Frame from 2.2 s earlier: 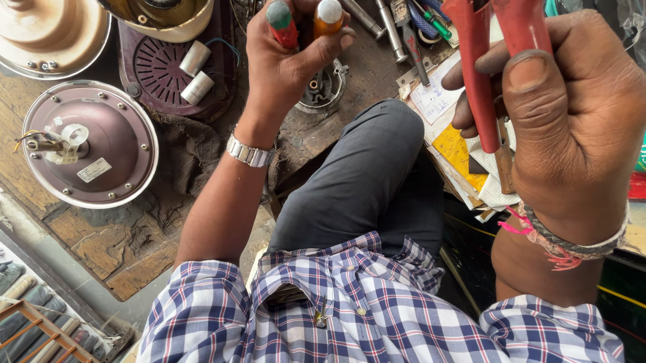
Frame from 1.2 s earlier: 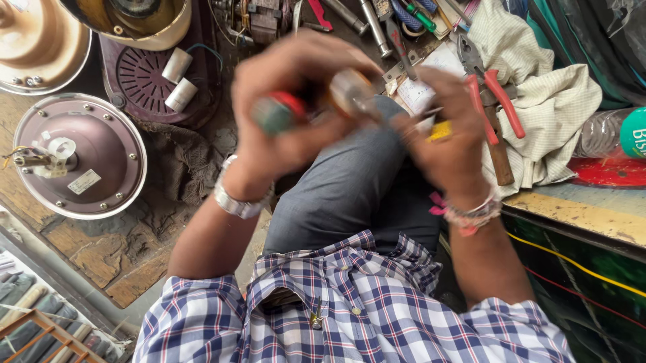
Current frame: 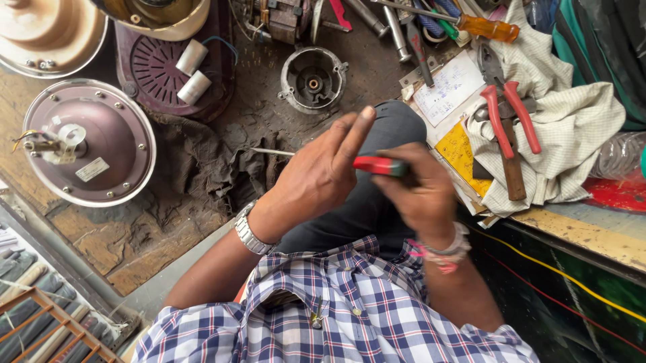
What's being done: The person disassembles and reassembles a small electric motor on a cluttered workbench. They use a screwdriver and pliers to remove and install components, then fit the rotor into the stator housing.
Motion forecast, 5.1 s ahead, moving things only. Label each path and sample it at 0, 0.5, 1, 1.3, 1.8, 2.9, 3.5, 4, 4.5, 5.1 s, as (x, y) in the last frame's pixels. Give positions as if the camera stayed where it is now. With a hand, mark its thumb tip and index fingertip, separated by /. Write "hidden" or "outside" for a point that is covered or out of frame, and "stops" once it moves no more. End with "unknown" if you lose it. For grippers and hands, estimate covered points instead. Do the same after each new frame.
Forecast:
red-handled pliers: (502, 94) (502, 94) (502, 94) (502, 94) (502, 94) (502, 94) (502, 94) (502, 94) (490, 86) (495, 80)
red and green screwdriver: (338, 160) (451, 151) (362, 52) (329, 33) (309, 23) (298, 21) (338, 23) (310, 79) (292, 66) (298, 66)
left hand: (347, 165)/(364, 105) (334, 137)/(306, 86) (335, 114)/(271, 60) (334, 112)/(270, 57) (334, 113)/(274, 57) (333, 112)/(278, 58) (333, 111)/(281, 57) (332, 80)/(327, 49) (315, 68)/(305, 48) (317, 71)/(311, 53)
right hand: (375, 178)/(383, 153) (371, 122)/(370, 117) (324, 67)/(330, 64) (309, 59)/(317, 50) (302, 42)/(305, 33) (295, 34)/(301, 27) (320, 41)/(326, 33) (353, 67)/(351, 41) (484, 121)/(513, 97) (503, 109)/(513, 95)

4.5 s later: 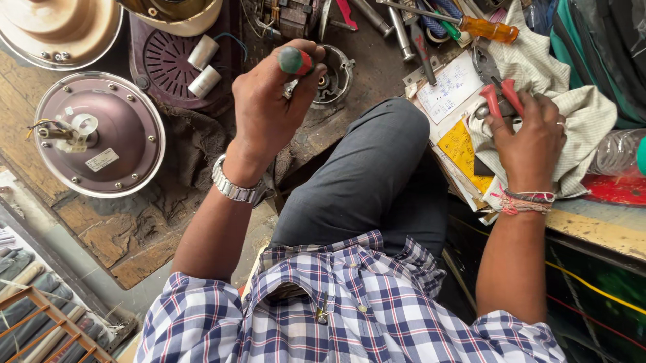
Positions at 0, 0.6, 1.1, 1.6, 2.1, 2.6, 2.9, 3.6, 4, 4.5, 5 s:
red-handled pliers: (498, 89) (503, 83) (580, 42) (514, 53) (390, 65) (415, 59) (373, 40) (371, 32) (487, 34) (515, 36) (548, 31)
red and green screwdriver: (301, 67) (307, 67) (297, 82) (304, 81) (310, 65) (316, 50) (317, 53) (317, 44) (307, 39) (311, 45) (314, 25)
left hand: (323, 69)/(315, 49) (326, 72)/(320, 54) (318, 82)/(311, 65) (322, 82)/(318, 66) (323, 66)/(322, 56) (328, 61)/(322, 49) (329, 64)/(324, 49) (330, 57)/(320, 45) (329, 53)/(313, 42) (330, 57)/(318, 43) (333, 41)/(318, 27)
right hand: (490, 124)/(521, 101) (510, 112)/(520, 98) (569, 91)/(588, 74) (500, 103)/(528, 75) (418, 117)/(425, 62) (430, 109)/(469, 31) (431, 79)/(425, 14) (425, 49)/(417, 1) (503, 75)/(526, 17) (506, 75)/(538, 12) (464, 36)/outside

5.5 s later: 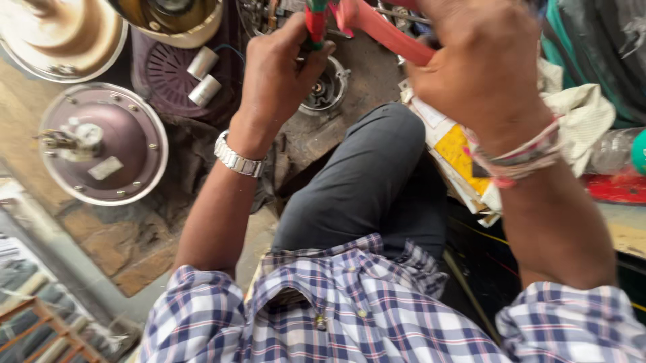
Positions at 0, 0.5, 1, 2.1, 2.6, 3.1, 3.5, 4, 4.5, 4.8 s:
red-handled pliers: (373, 20) (506, 21) (513, 22) (356, 21) (367, 21) (509, 28) (460, 33) (470, 45) (451, 36) (451, 36)
red and green screwdriver: (316, 28) (309, 28) (305, 34) (313, 39) (308, 37) (315, 43) (337, 52) (325, 40) (327, 44) (328, 45)
left hand: (333, 44)/(323, 25) (333, 36)/(309, 17) (333, 43)/(303, 28) (336, 52)/(316, 45) (331, 49)/(311, 42) (332, 49)/(318, 33) (343, 64)/(335, 46) (337, 54)/(335, 33) (337, 59)/(331, 36) (340, 62)/(333, 40)
right hand: (424, 35)/outside (488, 33)/(496, 24) (498, 39)/(502, 30) (415, 22)/outside (418, 40)/outside (502, 49)/(507, 16) (472, 57)/outside (450, 66)/outside (464, 80)/(481, 6) (469, 87)/(486, 9)

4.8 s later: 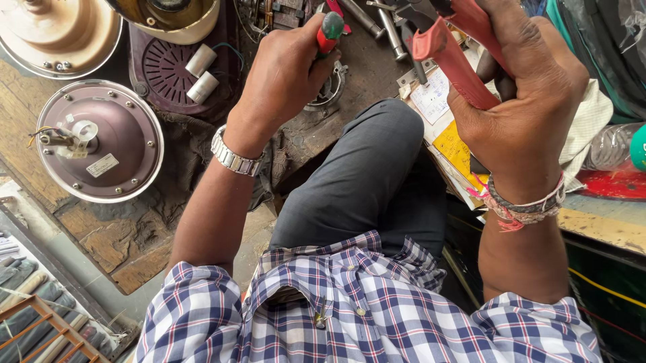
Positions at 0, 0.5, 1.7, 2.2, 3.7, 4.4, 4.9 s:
red-handled pliers: (452, 30) (469, 30) (421, 40) (454, 28) (462, 43) (483, 90) (480, 85)
red and green screwdriver: (326, 39) (327, 41) (330, 39) (335, 43) (322, 39) (303, 48) (328, 113)
left hand: (338, 57)/(332, 34) (341, 57)/(338, 32) (337, 58)/(329, 39) (347, 58)/(333, 39) (338, 54)/(332, 32) (328, 55)/(315, 43) (363, 115)/(361, 95)
right hand: (470, 82)/(489, 2) (484, 76)/outside (443, 73)/(459, 5) (483, 78)/(508, 5) (455, 94)/(484, 42) (500, 141)/(532, 112) (435, 146)/(445, 132)

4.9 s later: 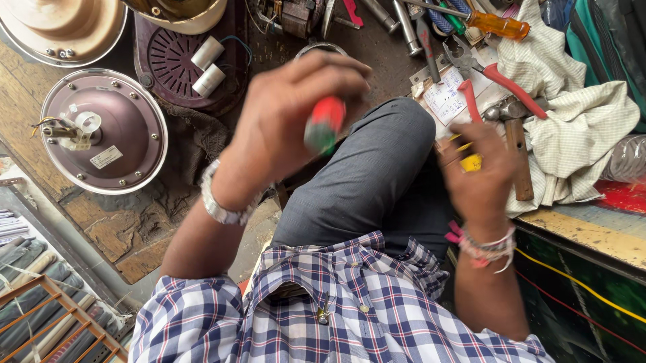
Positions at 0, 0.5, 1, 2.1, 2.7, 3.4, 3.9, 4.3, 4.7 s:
red and green screwdriver: (328, 111) (344, 170) (398, 149) (463, 40) stops
left hand: (364, 114)/(362, 93) (353, 198)/(365, 184) (361, 225)/(392, 209) (287, 167)/(283, 145) (294, 127)/(278, 100) (291, 129)/(275, 99) (295, 142)/(279, 113) (295, 139)/(282, 114) (304, 126)/(283, 96)
right hand: (438, 146)/(448, 132) (396, 184)/(397, 165) (408, 161)/(394, 146) (347, 59)/(344, 39) (380, 38)/(389, 15) (387, 40)/(394, 21) (393, 36)/(398, 20) (381, 40)/(383, 26) (370, 42)/(370, 31)

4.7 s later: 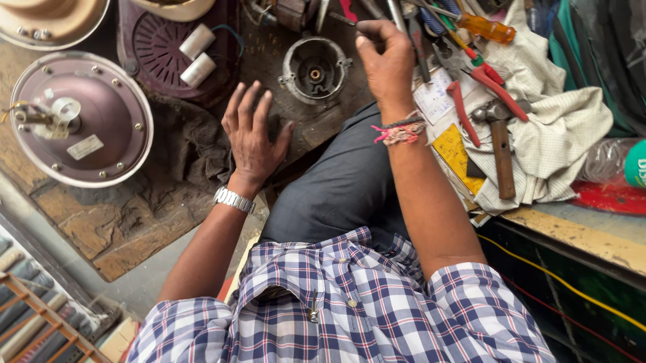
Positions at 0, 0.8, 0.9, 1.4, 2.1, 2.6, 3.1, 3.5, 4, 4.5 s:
shiny steel punch rod: (397, 14) (389, 12) (388, 8) (370, 15) (277, 48) (263, 40) (268, 41) (271, 47) (274, 42) (282, 44)
left hand: (291, 122)/(269, 90) (322, 100)/(281, 52) (323, 100)/(282, 51) stops
right hand: (360, 39)/(361, 27) (388, 35)/(395, 19) (389, 40)/(400, 25) (389, 27)/(382, 34) (303, 71)/(308, 52) (305, 60)/(312, 42) (305, 60)/(312, 44) (298, 67)/(305, 47) (297, 64)/(306, 43) (303, 64)/(312, 49)

